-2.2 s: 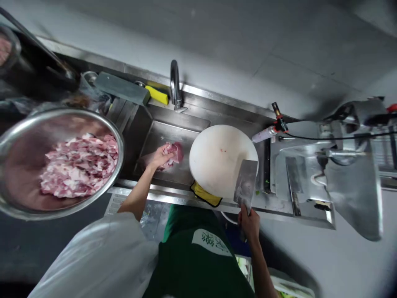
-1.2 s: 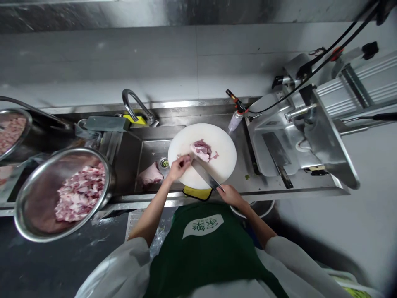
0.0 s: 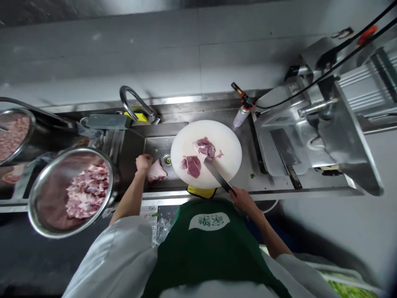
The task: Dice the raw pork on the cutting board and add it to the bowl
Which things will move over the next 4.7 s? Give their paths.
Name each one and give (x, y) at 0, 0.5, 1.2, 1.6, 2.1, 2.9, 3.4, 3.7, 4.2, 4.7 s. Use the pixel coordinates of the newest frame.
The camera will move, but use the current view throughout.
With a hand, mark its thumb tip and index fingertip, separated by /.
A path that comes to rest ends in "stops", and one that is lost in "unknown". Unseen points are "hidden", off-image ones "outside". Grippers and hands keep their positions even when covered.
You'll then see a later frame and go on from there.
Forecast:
steel cleaver: (218, 175) (214, 165) (215, 163) (202, 162) (183, 158) (204, 160) (204, 161) (202, 161) (189, 161) (187, 169)
lean red pork piece: (192, 166) (192, 166) (196, 154) (194, 157) stops
pale fatty pork strip: (184, 163) (182, 161) (189, 160) (186, 167) (190, 167) (187, 164) (189, 157) (185, 166) (183, 168) (182, 172)
left hand: (157, 156)/(153, 157) (181, 158)/(178, 157) (192, 158)/(185, 159) (184, 170)/(181, 172) (190, 169)/(192, 168) (186, 164)/(184, 163) (188, 158)/(185, 156) (181, 173)/(178, 174) (177, 174)/(175, 175) (178, 173)/(174, 175)
right hand: (229, 191)/(229, 194) (225, 180)/(226, 184) (227, 177)/(227, 180) (215, 182)/(216, 184) (196, 173)/(196, 173) (215, 175)/(217, 176) (215, 174)/(218, 176) (214, 175)/(216, 176) (201, 173)/(204, 174) (198, 179)/(200, 181)

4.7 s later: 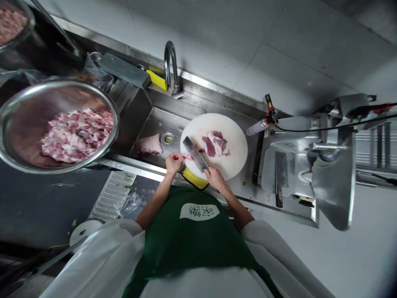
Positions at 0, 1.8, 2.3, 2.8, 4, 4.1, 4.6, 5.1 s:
steel cleaver: (196, 156) hidden (237, 159) (223, 173) (235, 177) (233, 177) (219, 166) (216, 171)
lean red pork piece: (209, 147) (209, 147) (209, 147) (209, 147) (211, 162) stops
pale fatty pork strip: (187, 156) (200, 155) (185, 151) (94, 124) hidden hidden hidden hidden
left hand: (186, 156)/(181, 156) (203, 159)/(205, 155) (192, 141)/(189, 143) (114, 123)/(109, 121) unknown

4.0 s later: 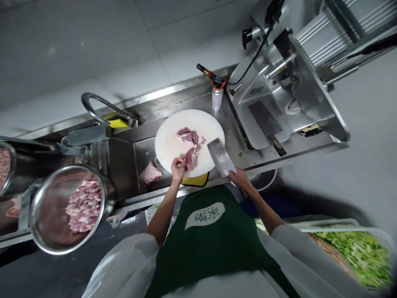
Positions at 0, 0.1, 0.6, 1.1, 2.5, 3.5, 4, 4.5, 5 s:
steel cleaver: (221, 158) (219, 159) (201, 158) (203, 163) (179, 147) (184, 133) (195, 155) (183, 159) (181, 157)
lean red pork piece: (190, 160) (191, 161) (191, 157) (191, 159) (180, 157) (154, 163) (175, 160) stops
right hand: (229, 171)/(230, 176) (227, 172)/(228, 176) (209, 175)/(210, 177) (208, 178)/(209, 180) (188, 162)/(190, 159) (192, 151)/(195, 150) (206, 168)/(209, 169) (197, 169)/(198, 167) (195, 167)/(197, 167)

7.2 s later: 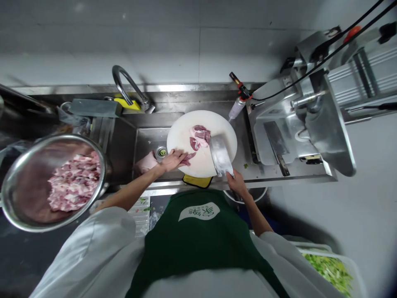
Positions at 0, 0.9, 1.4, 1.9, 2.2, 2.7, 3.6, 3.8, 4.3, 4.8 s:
steel cleaver: (220, 156) (215, 164) (215, 166) (214, 164) (210, 158) (203, 160) (178, 149) (174, 145) (185, 158) (191, 145)
left hand: (187, 164)/(188, 155) (194, 163)/(191, 150) (187, 158)/(190, 154) (187, 157)/(190, 156) (182, 159)/(183, 158) (193, 159)/(195, 159) (191, 161)/(192, 161) (185, 164)/(186, 163) (188, 165)/(190, 165) (187, 166)/(189, 165)
right hand: (225, 172)/(226, 176) (227, 179)/(228, 183) (228, 180)/(229, 182) (228, 178)/(229, 179) (224, 173)/(225, 174) (219, 171)/(218, 170) (195, 162)/(197, 162) (189, 155)/(190, 153) (200, 173)/(201, 172) (204, 157)/(206, 157)

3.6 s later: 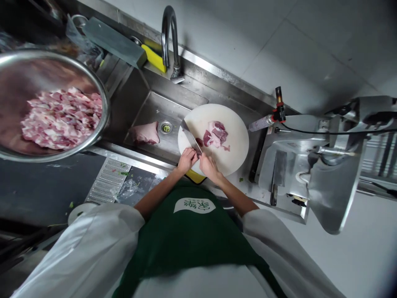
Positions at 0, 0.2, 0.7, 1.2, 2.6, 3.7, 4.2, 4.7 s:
steel cleaver: (192, 137) (190, 131) (194, 149) (205, 139) (242, 155) (207, 163) (210, 157) (218, 154)
lean red pork piece: (196, 151) (194, 155) (195, 150) (199, 157) (211, 151) (188, 121) (184, 150) (206, 155)
left hand: (198, 154)/(199, 155) (192, 155)/(192, 155) (193, 156)/(195, 157) (192, 158)/(194, 157) (211, 158)/(212, 149) (193, 124)/(192, 121) (188, 153)/(183, 156) (208, 156)/(204, 156)
right hand: (203, 158)/(203, 158) (201, 148)/(202, 147) (203, 170)/(202, 169) (214, 157)/(215, 157) (237, 174)/(235, 176) (216, 181)/(216, 182) (218, 178)/(218, 178) (224, 172)/(224, 173)

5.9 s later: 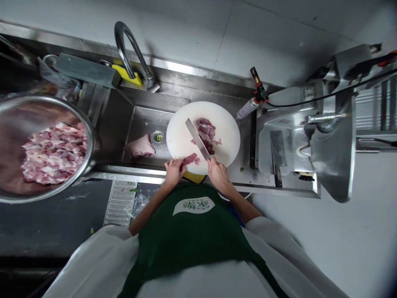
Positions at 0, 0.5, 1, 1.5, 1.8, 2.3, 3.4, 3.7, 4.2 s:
steel cleaver: (198, 139) (180, 138) (196, 136) (180, 132) (182, 149) (187, 142) (206, 158) (192, 135) (189, 143)
lean red pork piece: (190, 160) (188, 156) (186, 157) (183, 160) (185, 161) (183, 163) (200, 159) (198, 159) (196, 160)
left hand: (183, 167)/(184, 165) (191, 158)/(192, 158) (187, 160)/(188, 160) (161, 168)/(162, 169) (184, 162)/(186, 162) (166, 164)/(168, 165) (201, 161)/(203, 162) (196, 162)/(197, 163) (197, 163)/(199, 165)
right hand: (209, 163)/(209, 162) (192, 156)/(192, 152) (207, 155)/(209, 153) (195, 159)/(197, 154) (196, 164)/(197, 163) (200, 167)/(202, 163) (214, 174)/(214, 174) (202, 152)/(203, 151) (199, 160)/(200, 159)

